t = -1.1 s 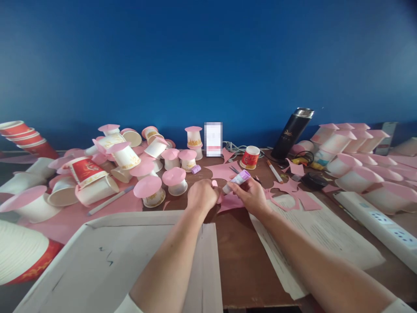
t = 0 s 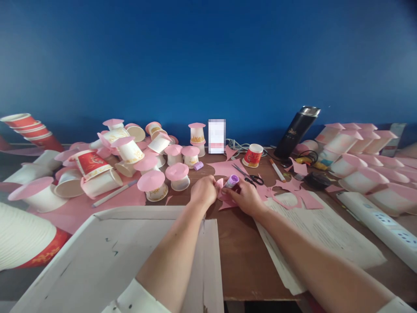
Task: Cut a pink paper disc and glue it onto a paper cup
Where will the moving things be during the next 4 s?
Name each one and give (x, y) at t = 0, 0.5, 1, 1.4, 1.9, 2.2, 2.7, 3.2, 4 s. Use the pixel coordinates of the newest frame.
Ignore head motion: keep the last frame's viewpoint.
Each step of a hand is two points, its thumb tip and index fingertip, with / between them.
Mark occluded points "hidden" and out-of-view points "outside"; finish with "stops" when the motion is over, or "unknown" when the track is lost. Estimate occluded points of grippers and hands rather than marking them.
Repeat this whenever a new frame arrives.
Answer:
white and purple glue stick: (231, 183) (229, 182) (242, 174) (229, 181) (243, 173) (248, 171) (250, 169) (246, 172) (247, 172)
purple glue stick cap: (199, 165) (199, 165) (199, 165) (199, 165) (199, 165) (199, 165) (203, 166) (207, 167) (223, 179)
pink paper disc: (220, 184) (220, 185) (219, 185) (219, 184) (219, 186) (215, 174) (224, 191) stops
left hand: (221, 183)/(216, 188) (218, 185)/(216, 188) (221, 180)/(216, 188) (220, 183)/(216, 187) (219, 183)/(216, 187) (216, 170)/(213, 179) (208, 165)/(210, 170) (206, 173)/(204, 172) (220, 183)/(224, 176)
right hand: (224, 188)/(226, 185) (224, 189)/(227, 187) (233, 179)/(234, 173) (222, 185)/(226, 185) (236, 176)/(237, 166) (241, 173)/(241, 166) (246, 171)/(243, 166) (241, 172)/(240, 174) (243, 174)/(242, 171)

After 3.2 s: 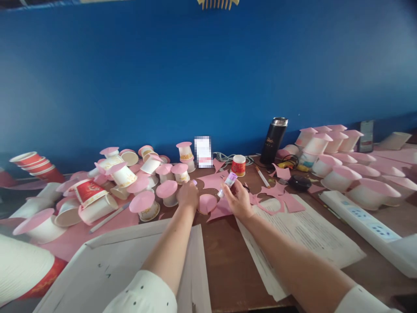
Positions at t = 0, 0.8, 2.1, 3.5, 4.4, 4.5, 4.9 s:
white and purple glue stick: (227, 183) (228, 184) (222, 186) (197, 182) (202, 187) stops
purple glue stick cap: (195, 183) (208, 193) (209, 194) (195, 190) (199, 192) stops
pink paper disc: (207, 203) (207, 203) (207, 203) (207, 203) (212, 181) stops
left hand: (195, 188)/(193, 187) (206, 197)/(208, 189) (209, 199)/(211, 192) (197, 192)/(194, 193) (195, 184)/(199, 184) (200, 184)/(203, 188) (206, 187)/(206, 193)
right hand: (222, 184)/(223, 186) (221, 186)/(222, 184) (219, 186)/(221, 186) (213, 201)/(215, 194) (221, 184)/(222, 185) stops

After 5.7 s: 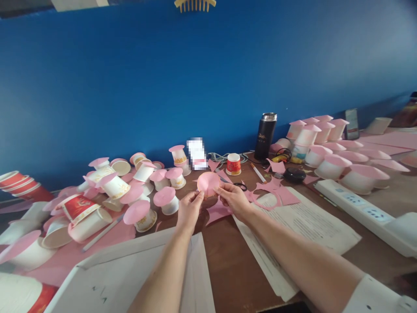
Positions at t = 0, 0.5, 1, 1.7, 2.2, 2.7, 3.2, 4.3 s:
pink paper disc: (208, 183) (208, 184) (209, 184) (210, 188) (212, 188) (213, 189) (204, 185) (200, 183)
left hand: (204, 191)/(205, 199) (205, 191)/(207, 200) (209, 192)/(209, 199) (212, 195)/(209, 202) (214, 198)/(212, 203) (213, 198)/(212, 202) (207, 194)/(207, 197) (203, 191)/(204, 196)
right hand: (215, 187)/(218, 194) (214, 187)/(217, 194) (214, 187)/(217, 195) (210, 192)/(209, 193) (210, 192)/(209, 191) (211, 190)/(214, 195) (211, 191)/(210, 195) (212, 188)/(211, 199)

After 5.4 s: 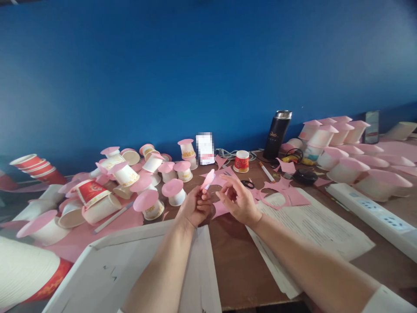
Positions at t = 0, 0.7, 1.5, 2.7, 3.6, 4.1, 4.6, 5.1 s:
pink paper disc: (208, 181) (212, 181) (223, 180) (219, 184) (213, 188) (208, 189) (198, 184) (197, 182)
left hand: (206, 187)/(204, 192) (206, 183)/(206, 193) (219, 188)/(217, 188) (204, 186)/(208, 179) (212, 185)/(212, 187) (207, 184)/(207, 189) (198, 179)/(198, 186) (195, 178)/(194, 185)
right hand: (220, 194)/(219, 178) (222, 187)/(226, 183) (221, 186)/(218, 184) (226, 182)/(231, 186) (227, 181)/(228, 188) (233, 171)/(233, 179) (242, 160)/(255, 153) (234, 162)/(245, 155)

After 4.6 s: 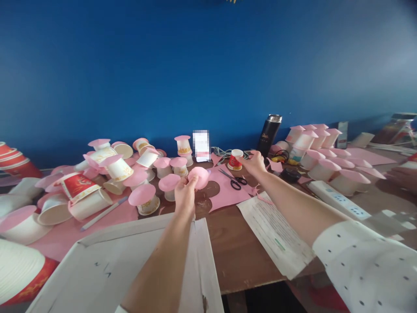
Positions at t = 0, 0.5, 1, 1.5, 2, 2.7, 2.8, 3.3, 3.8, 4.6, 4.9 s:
white and purple glue stick: (207, 175) (207, 175) (207, 175) (207, 175) (207, 175) (207, 175) (208, 169) (240, 175) (255, 177) (247, 180) (252, 170)
purple glue stick cap: hidden hidden hidden (205, 180) (205, 180) (205, 180) (205, 175) (231, 177) (244, 182) (244, 187) (222, 172)
pink paper disc: (198, 178) (197, 174) (199, 180) (211, 188) (218, 192) stops
red paper cup: (235, 159) (235, 159) (222, 189) (226, 191) (234, 185) (227, 192) (226, 193) (233, 185) stops
left hand: (197, 174)/(196, 181) (194, 173)/(193, 180) (193, 175)/(188, 173) (200, 184)/(199, 181) (196, 185)/(195, 187) (202, 180)/(197, 181) (203, 179)/(198, 180) (221, 185)/(222, 173) (234, 193)/(233, 181) (242, 196)/(230, 201) (220, 181)/(210, 180)
right hand: (237, 158)/(249, 152) (229, 159)/(239, 154) (218, 195)/(223, 179) (222, 195)/(227, 184) (227, 188)/(233, 180) (220, 198)/(226, 186) (219, 200)/(224, 186) (237, 188)/(237, 170) (246, 180)/(238, 178) (252, 168)/(248, 181) (253, 165)/(252, 178)

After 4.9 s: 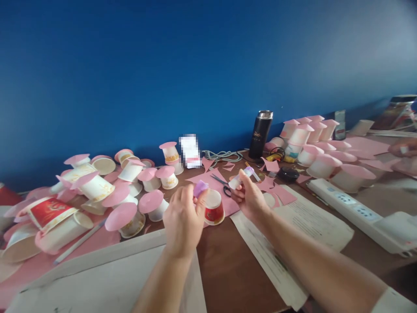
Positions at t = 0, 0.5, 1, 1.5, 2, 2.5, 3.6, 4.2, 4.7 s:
white and purple glue stick: (240, 178) (240, 182) (241, 182) (235, 186) (235, 187) (233, 191) (237, 183) (234, 186) (235, 187)
purple glue stick cap: (200, 188) (187, 195) (177, 197) stops
left hand: (204, 194)/(195, 193) (188, 192)/(182, 186) (220, 208)/(207, 192) (219, 207)/(209, 194) (218, 207)/(209, 194) (218, 208)/(209, 193) (220, 210)/(212, 192) (221, 212)/(207, 186) (222, 215)/(206, 189)
right hand: (242, 170)/(242, 184) (239, 175)/(239, 188) (232, 184)/(229, 188) (225, 191)/(223, 191) (226, 191)/(224, 193) (222, 198)/(222, 199) (226, 189)/(225, 184) (225, 191)/(224, 191) (225, 193)/(224, 190)

